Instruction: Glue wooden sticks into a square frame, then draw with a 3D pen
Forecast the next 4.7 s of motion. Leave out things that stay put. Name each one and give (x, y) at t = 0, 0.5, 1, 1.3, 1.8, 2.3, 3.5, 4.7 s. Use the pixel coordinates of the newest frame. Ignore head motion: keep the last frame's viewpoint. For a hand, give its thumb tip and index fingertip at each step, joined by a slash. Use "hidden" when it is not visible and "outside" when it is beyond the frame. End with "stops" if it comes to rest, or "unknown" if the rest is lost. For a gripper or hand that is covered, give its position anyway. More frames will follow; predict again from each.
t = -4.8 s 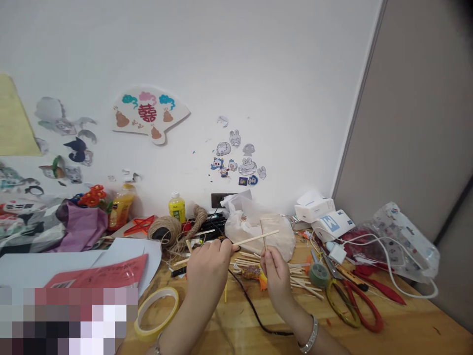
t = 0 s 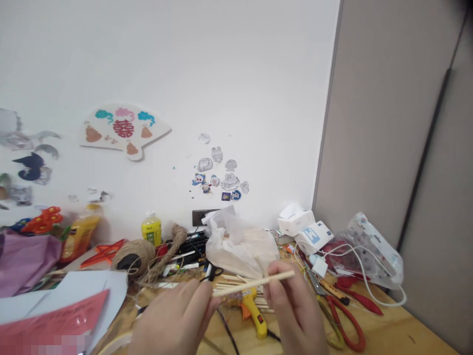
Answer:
H-shaped frame of glued wooden sticks: (225, 291) (227, 269) (236, 256) (236, 254) (238, 262) (243, 264) (236, 259) (232, 259)
left hand: (217, 292)/(210, 298) (211, 270)/(202, 258) (206, 270)/(204, 269) (204, 265)/(202, 262) (194, 279)/(195, 283) (199, 283)/(198, 284) (198, 270)/(195, 267) (187, 267)/(181, 260)
right hand: (268, 272)/(258, 278) (258, 252)/(257, 265) (269, 241)/(268, 255) (275, 239)/(271, 250) (285, 243)/(282, 245) (290, 244)/(287, 247) (286, 244)/(282, 248) (277, 248)/(273, 258)

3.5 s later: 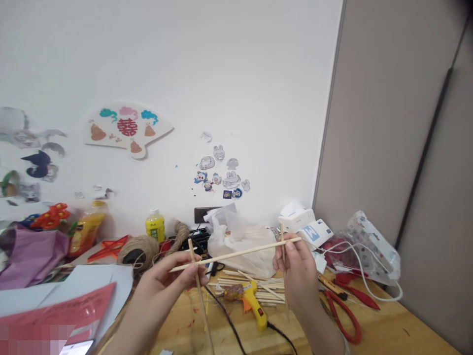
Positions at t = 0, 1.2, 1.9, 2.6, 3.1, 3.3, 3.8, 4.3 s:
H-shaped frame of glued wooden sticks: (238, 253) (234, 254) (232, 256) (240, 250) (234, 259) (222, 285) (208, 295) (196, 304)
left hand: (202, 263)/(199, 261) (192, 260)/(185, 253) (246, 320)/(264, 283) (222, 323)/(244, 284) unknown
right hand: (285, 239)/(281, 244) (277, 243)/(273, 253) (275, 245)/(271, 255) (279, 241)/(277, 251) (275, 249)/(271, 255) (266, 271)/(258, 274) (254, 290)/(248, 275) (256, 310)/(253, 292)

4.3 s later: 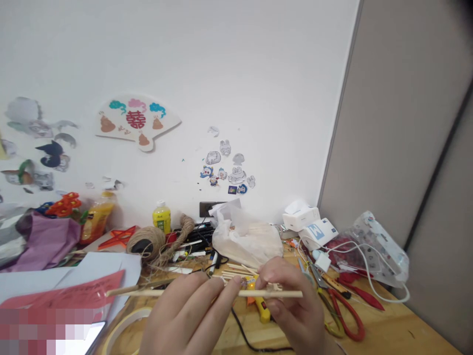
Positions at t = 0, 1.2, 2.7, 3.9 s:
H-shaped frame of glued wooden sticks: (207, 293) (190, 291) (195, 283) (202, 321)
left hand: (214, 304)/(237, 281) (218, 311)/(234, 281) (221, 288)/(231, 274) (171, 321)/(162, 338)
right hand: (266, 302)/(264, 284) (266, 301)/(254, 291) (257, 285)/(244, 282) (232, 309)/(239, 319)

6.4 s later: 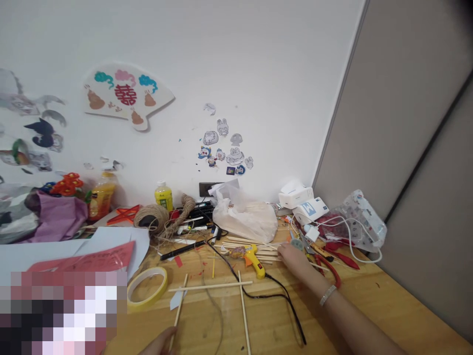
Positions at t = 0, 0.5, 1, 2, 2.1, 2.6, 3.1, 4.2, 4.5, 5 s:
single wooden stick: hidden (277, 252) (312, 254) outside outside outside outside outside outside outside
right hand: (277, 259)/(278, 253) (294, 256)/(289, 257) (344, 284)/(338, 290) outside outside outside outside outside outside outside

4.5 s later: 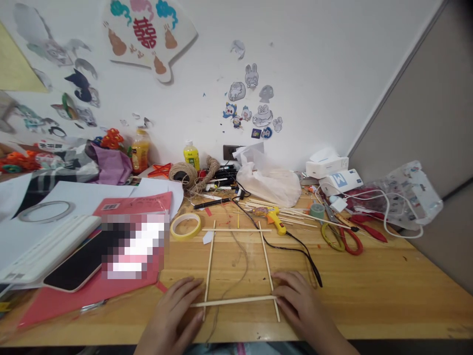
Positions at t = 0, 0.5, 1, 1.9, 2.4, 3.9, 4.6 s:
single wooden stick: (236, 301) (241, 291) stops
left hand: (201, 313)/(204, 289) (200, 299)/(205, 297) (208, 316)/(212, 287) (202, 307)/(209, 285) (207, 306)/(208, 281) (192, 295)/(194, 287) (202, 312)/(206, 279)
right hand: (280, 295)/(272, 298) (286, 286)/(281, 288) (277, 325)/(268, 283) (277, 308)/(266, 286) (273, 307)/(265, 283) (290, 288)/(288, 293) (276, 316)/(266, 284)

